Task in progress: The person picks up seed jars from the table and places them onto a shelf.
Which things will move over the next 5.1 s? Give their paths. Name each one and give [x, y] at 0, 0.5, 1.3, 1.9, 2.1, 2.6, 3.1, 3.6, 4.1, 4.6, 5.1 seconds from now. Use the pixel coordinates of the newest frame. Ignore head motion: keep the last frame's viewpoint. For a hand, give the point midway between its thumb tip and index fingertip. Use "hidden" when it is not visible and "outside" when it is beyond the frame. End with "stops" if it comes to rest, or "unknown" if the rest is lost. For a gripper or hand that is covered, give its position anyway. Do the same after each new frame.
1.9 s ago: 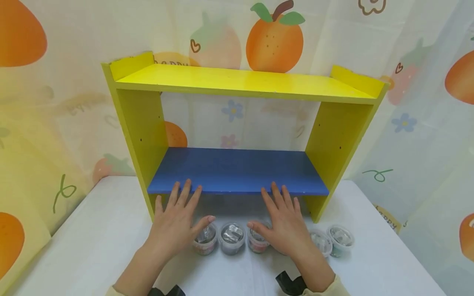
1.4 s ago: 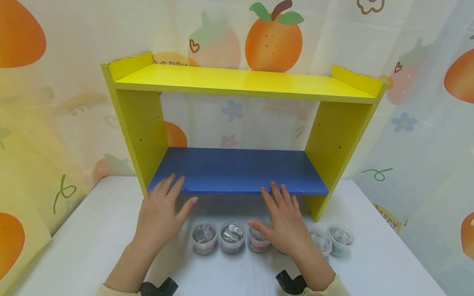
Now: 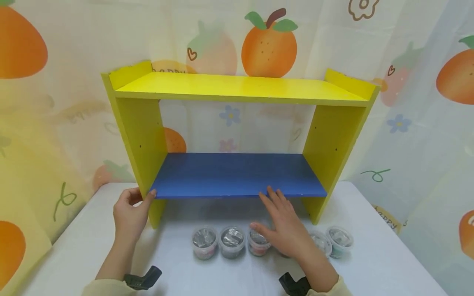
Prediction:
right hand: [251, 207] [282, 212] [329, 221] [332, 227] [332, 229] [331, 232] [330, 232] [331, 232] [333, 233] stops

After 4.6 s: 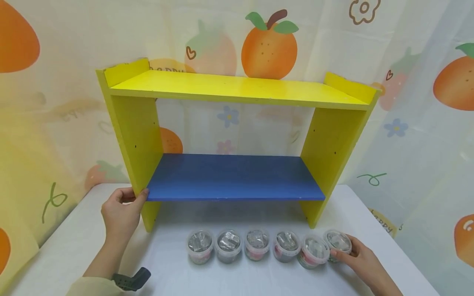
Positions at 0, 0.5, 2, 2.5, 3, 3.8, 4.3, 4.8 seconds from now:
seed jar with teal label: [337, 245] [337, 245] [344, 237] [346, 235] [347, 234] [338, 223] [325, 209] [318, 197]
right hand: [331, 240] [331, 239] [342, 228] [343, 227] [344, 225] [334, 215] [322, 201] [313, 190]

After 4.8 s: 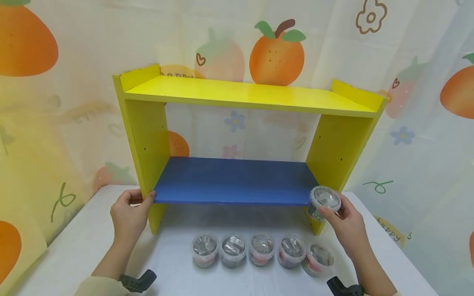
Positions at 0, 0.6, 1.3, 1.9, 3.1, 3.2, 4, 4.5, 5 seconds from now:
seed jar with teal label: [324, 203] [319, 193] [310, 186] [305, 177] stops
right hand: [319, 196] [313, 186] [305, 180] [299, 173] unknown

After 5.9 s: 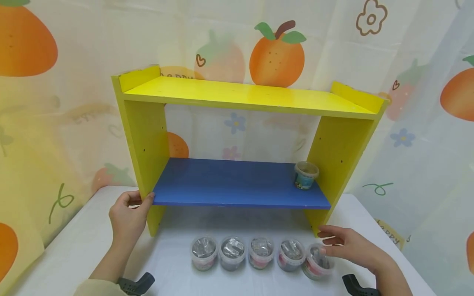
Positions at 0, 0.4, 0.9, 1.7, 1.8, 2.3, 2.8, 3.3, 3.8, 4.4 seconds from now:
seed jar with red label: [318, 261] [317, 259] [317, 257] [318, 252] [318, 252] [318, 252] [319, 251] [319, 241] [318, 238] [319, 229]
right hand: [313, 236] [305, 248] [303, 251] [308, 247] [309, 247] [309, 247] [308, 244] [306, 234] [309, 230] [308, 220]

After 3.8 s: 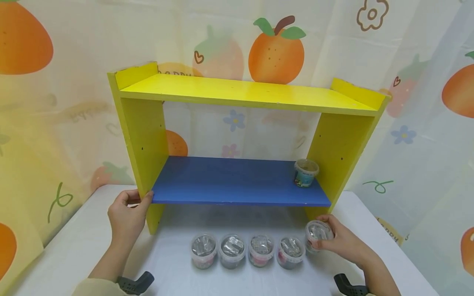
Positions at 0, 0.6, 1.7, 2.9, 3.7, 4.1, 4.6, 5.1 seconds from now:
seed jar with red label: [318, 236] [319, 227] [300, 225] [284, 226] [277, 218] [266, 199] [256, 190] [243, 178]
right hand: [309, 228] [308, 218] [291, 216] [277, 218] [271, 212] [260, 194] [249, 184] [237, 175]

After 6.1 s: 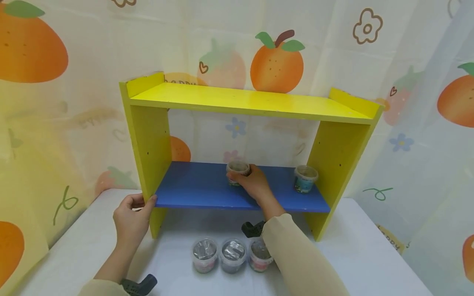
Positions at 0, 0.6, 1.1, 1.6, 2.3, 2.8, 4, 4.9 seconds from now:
right hand: [231, 170] [232, 169] [232, 169] [232, 169] [233, 171] [245, 181] [261, 201] [246, 221]

